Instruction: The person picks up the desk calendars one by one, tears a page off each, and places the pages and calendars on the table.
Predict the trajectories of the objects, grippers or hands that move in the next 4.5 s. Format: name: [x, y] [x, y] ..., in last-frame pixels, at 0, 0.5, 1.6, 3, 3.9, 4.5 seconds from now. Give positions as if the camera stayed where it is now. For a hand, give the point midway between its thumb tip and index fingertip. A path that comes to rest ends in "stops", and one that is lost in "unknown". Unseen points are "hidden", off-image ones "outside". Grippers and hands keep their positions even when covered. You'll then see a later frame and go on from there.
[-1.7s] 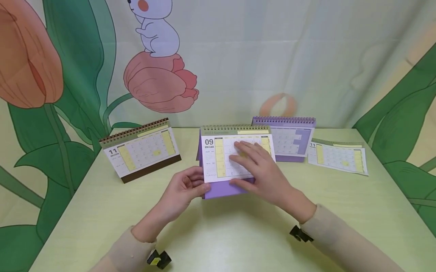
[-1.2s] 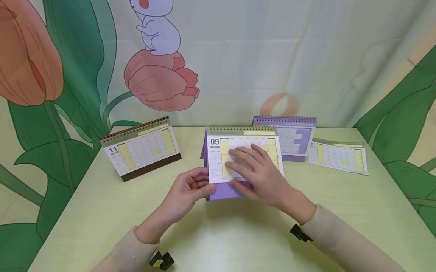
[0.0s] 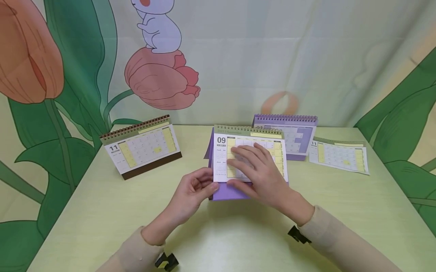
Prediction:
September calendar page: [249, 156] [251, 154] [252, 154] [251, 153] [248, 149] [249, 145]

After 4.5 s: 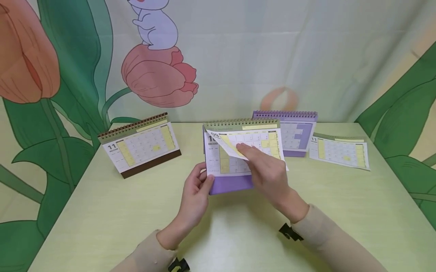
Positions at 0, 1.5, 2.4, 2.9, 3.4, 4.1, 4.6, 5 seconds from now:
purple desk calendar with yellow-green pages: [244, 157] [243, 160] [245, 160] [242, 159] [240, 160] [240, 160] [237, 164] [234, 164]
September calendar page: [248, 143] [245, 137] [265, 127] [276, 119] [273, 121] [292, 114] [303, 111] [309, 110]
left hand: [211, 166] [210, 168] [213, 170] [209, 168] [208, 168] [207, 168] [204, 170] [202, 170]
right hand: [234, 152] [251, 136] [272, 124] [280, 113] [277, 114] [293, 111] [305, 108] [311, 108]

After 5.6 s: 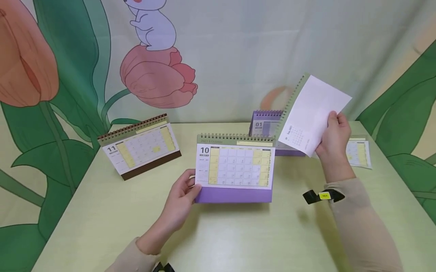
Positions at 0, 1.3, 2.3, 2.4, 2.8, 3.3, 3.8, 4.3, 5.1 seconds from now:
purple desk calendar with yellow-green pages: [234, 168] [238, 168] [241, 171] [241, 172] [224, 172] [224, 172] [224, 173] [225, 173] [222, 170]
September calendar page: [311, 114] [316, 115] [320, 118] [320, 119] [353, 118] [342, 130] [333, 142] [335, 143] [355, 138]
left hand: [201, 174] [202, 173] [204, 175] [204, 175] [190, 180] [191, 178] stops
right hand: [313, 112] [317, 112] [320, 116] [320, 116] [349, 123] unknown

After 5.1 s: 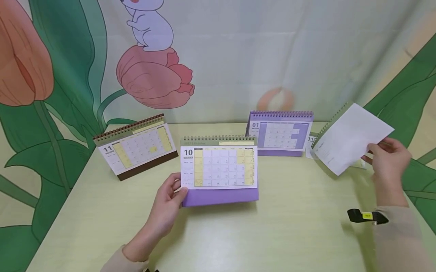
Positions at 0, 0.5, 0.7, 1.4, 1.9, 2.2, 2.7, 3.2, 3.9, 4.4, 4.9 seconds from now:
purple desk calendar with yellow-green pages: [219, 170] [213, 163] [213, 163] [215, 165] [215, 165] [215, 165] [215, 165] [213, 163] [209, 152] [214, 146] [215, 143]
September calendar page: [349, 138] [359, 130] [360, 130] [349, 129] [332, 138] [332, 141] [335, 146] [334, 151] stops
left hand: [187, 176] [184, 171] [183, 172] [184, 173] [184, 174] [185, 174] [185, 173] [183, 171] [182, 161] [186, 156] [187, 153]
right hand: [349, 141] [359, 136] [360, 133] [345, 131] [327, 138] [320, 145] [314, 152] [310, 154] [301, 158] [295, 157] [294, 157]

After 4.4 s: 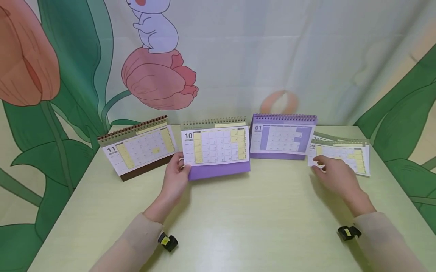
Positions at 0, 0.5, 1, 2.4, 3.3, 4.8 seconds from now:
purple desk calendar with yellow-green pages: [216, 148] [217, 145] [216, 141] [215, 136] stops
left hand: [188, 157] [190, 154] [189, 151] [187, 147] [178, 156] [143, 176]
right hand: [298, 160] [296, 160] [295, 161] [289, 163] [288, 165] [286, 166]

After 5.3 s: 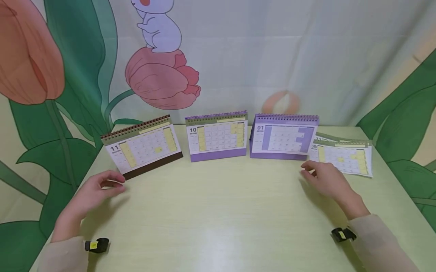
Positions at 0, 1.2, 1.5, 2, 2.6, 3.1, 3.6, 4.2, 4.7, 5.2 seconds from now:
brown desk calendar: [143, 148] [143, 148] [143, 146] [143, 146] [143, 141] [144, 139] [141, 142] [143, 151] [153, 159] [166, 159]
left hand: [131, 178] [132, 165] [136, 164] [136, 163] [133, 157] [130, 156] [126, 158] [126, 165] [131, 170] [142, 170]
right hand: [287, 167] [287, 167] [288, 167] [287, 167] [284, 160] [279, 161] [277, 161] [274, 161] [268, 161] [261, 161]

